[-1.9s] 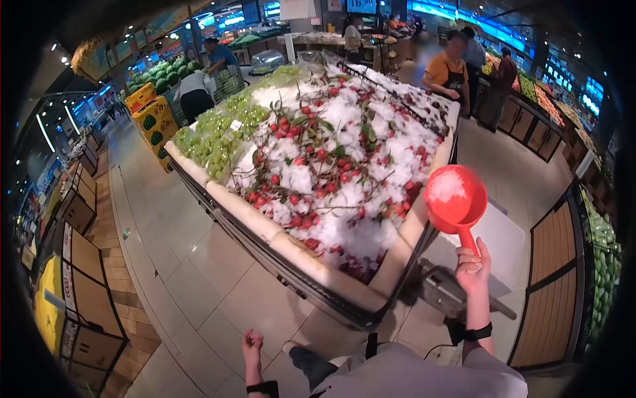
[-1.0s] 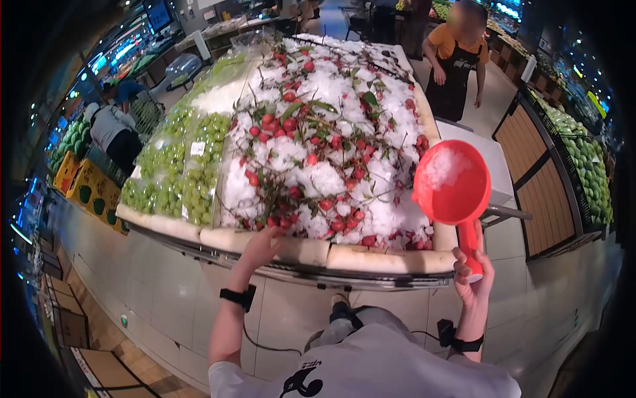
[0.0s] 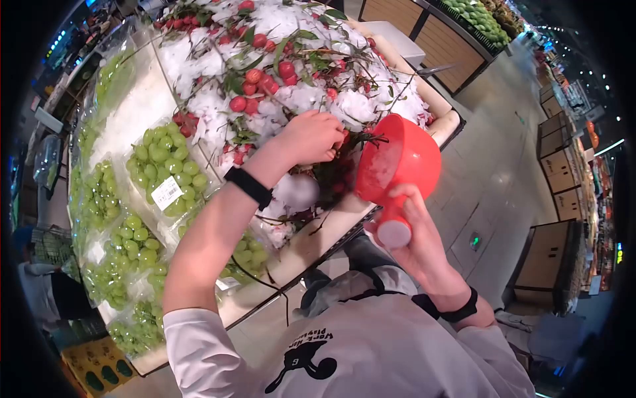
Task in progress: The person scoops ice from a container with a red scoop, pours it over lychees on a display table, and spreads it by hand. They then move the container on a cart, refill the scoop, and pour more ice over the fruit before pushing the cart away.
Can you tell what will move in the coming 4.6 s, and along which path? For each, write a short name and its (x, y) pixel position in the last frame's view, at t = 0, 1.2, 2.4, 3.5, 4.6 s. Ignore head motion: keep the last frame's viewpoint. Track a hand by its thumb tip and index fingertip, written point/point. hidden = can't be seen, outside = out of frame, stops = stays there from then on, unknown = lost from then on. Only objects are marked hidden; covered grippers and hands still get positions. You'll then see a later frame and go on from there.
red plastic scoop: (399, 162) (313, 149) outside outside (142, 16)
left hand: (326, 152)/(332, 144) (292, 169)/(303, 106) (179, 134)/(170, 96) (178, 234)/(155, 206) (176, 263)/(155, 247)
right hand: (406, 196)/(394, 193) (227, 195)/(241, 178) (199, 104)/(216, 90) (209, 31)/(202, 21) (206, 67)/(200, 56)

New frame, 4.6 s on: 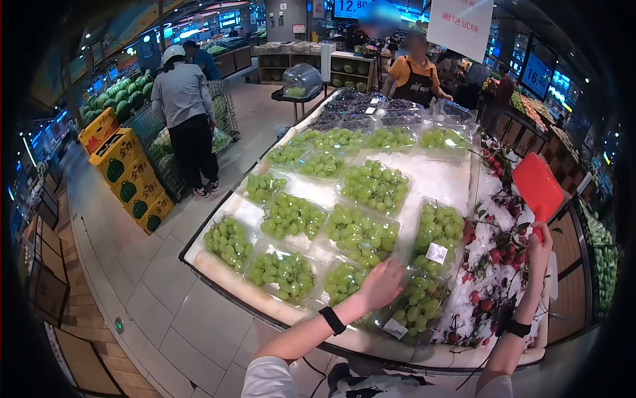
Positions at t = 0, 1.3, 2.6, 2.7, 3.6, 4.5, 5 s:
red plastic scoop: (538, 187) hidden (561, 278) (554, 285) (577, 275) stops
white foam box: (552, 276) (552, 276) (552, 276) (552, 276) (552, 276) (555, 256) (555, 247)
metal platform cart: (546, 312) (546, 312) (546, 312) (546, 312) (550, 303) (550, 291) (550, 285)
blue plastic crate: hidden hidden (559, 238) (559, 238) (559, 238) (559, 227) (559, 220)
left hand: (400, 288)/(401, 265) (559, 370)/(567, 361) (571, 306)/(570, 301) (571, 306)/(570, 302) (571, 308)/(572, 297) (564, 299)/(562, 298) (566, 292)/(563, 291)

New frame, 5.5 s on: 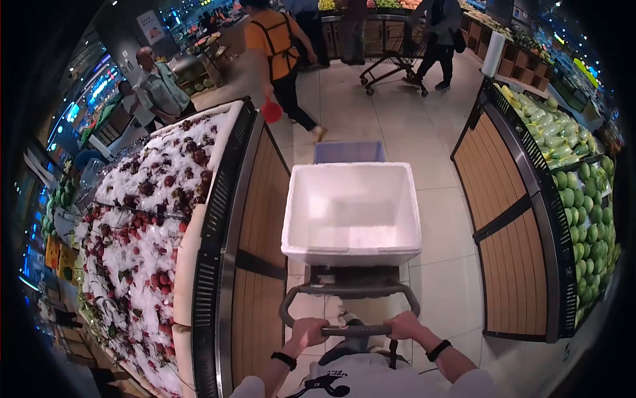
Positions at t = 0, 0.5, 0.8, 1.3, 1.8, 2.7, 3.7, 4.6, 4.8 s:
white foam box: (352, 212) (345, 187) (341, 184) (342, 174) (351, 171) (335, 166) (327, 176) (322, 165) (325, 165)
metal platform cart: (353, 285) (345, 255) (338, 249) (329, 244) (329, 243) (307, 231) (299, 250) stops
blue plastic crate: (349, 153) (345, 134) (345, 131) (358, 128) (369, 128) (354, 126) (348, 142) stops
left hand: (326, 332)/(326, 329) (317, 293)/(317, 290) (301, 282)/(303, 279) (287, 276)/(286, 265) (340, 268)/(325, 273) (365, 204)/(347, 199) (394, 205)/(385, 203) (292, 260)/(274, 271) (282, 283)/(266, 302)
right hand: (388, 335)/(390, 328) (383, 299)/(384, 290) (366, 292)/(367, 284) (341, 289)/(332, 274) (443, 215)/(440, 211) (386, 151)/(383, 138) (379, 132)/(377, 124) (389, 163)/(384, 156) (387, 175)/(383, 168)

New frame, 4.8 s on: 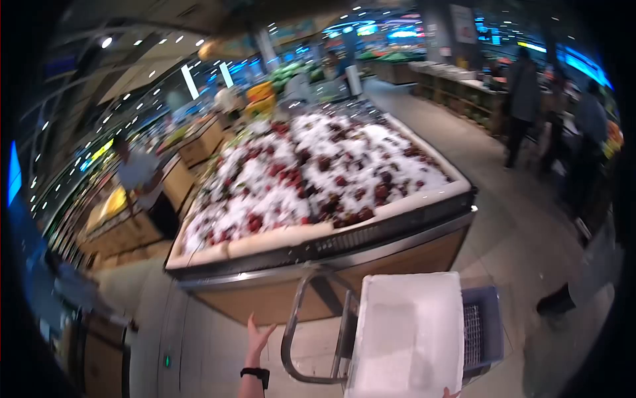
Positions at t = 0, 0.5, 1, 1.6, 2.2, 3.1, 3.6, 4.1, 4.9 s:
white foam box: (410, 336) (434, 350) (479, 357) (550, 356) hidden hidden hidden (604, 200) (578, 162)
metal platform cart: (336, 333) (347, 334) (397, 374) (467, 395) (533, 382) hidden hidden (584, 282) (566, 221)
blue plastic crate: (480, 326) (480, 326) (519, 317) (551, 299) (562, 274) (546, 264) (539, 250) (520, 222) (502, 178)
left hand: (274, 327)/(257, 316) (317, 345)/(319, 344) (363, 388)/(352, 368) outside/(439, 393) outside unknown
right hand: (442, 391)/(454, 382) (406, 393)/(422, 381) outside outside unknown

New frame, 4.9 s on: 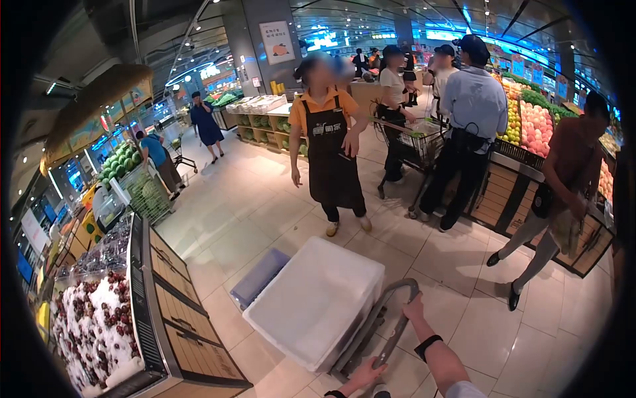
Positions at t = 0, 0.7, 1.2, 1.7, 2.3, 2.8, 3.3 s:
white foam box: (315, 300) (256, 262) (240, 239) (226, 221) (215, 215) (219, 206) (234, 182)
metal platform cart: (368, 333) (299, 291) (271, 265) (251, 246) (238, 235) (241, 227) (255, 200)
blue plastic crate: (258, 279) (218, 240) (210, 220) (201, 203) (191, 201) (199, 190) (213, 170)
left hand: (387, 365)/(380, 362) (291, 319)/(293, 314) (256, 289)/(256, 282) (240, 261)/(236, 254) (227, 249)/(229, 245) (232, 247)/(228, 242) (247, 219)/(247, 218)
right hand: (403, 304)/(420, 291) (322, 268)/(323, 270) (286, 246)/(289, 246) (268, 226)/(269, 225) (258, 217)/(258, 217) (263, 217)/(267, 216) (284, 210)/(285, 209)

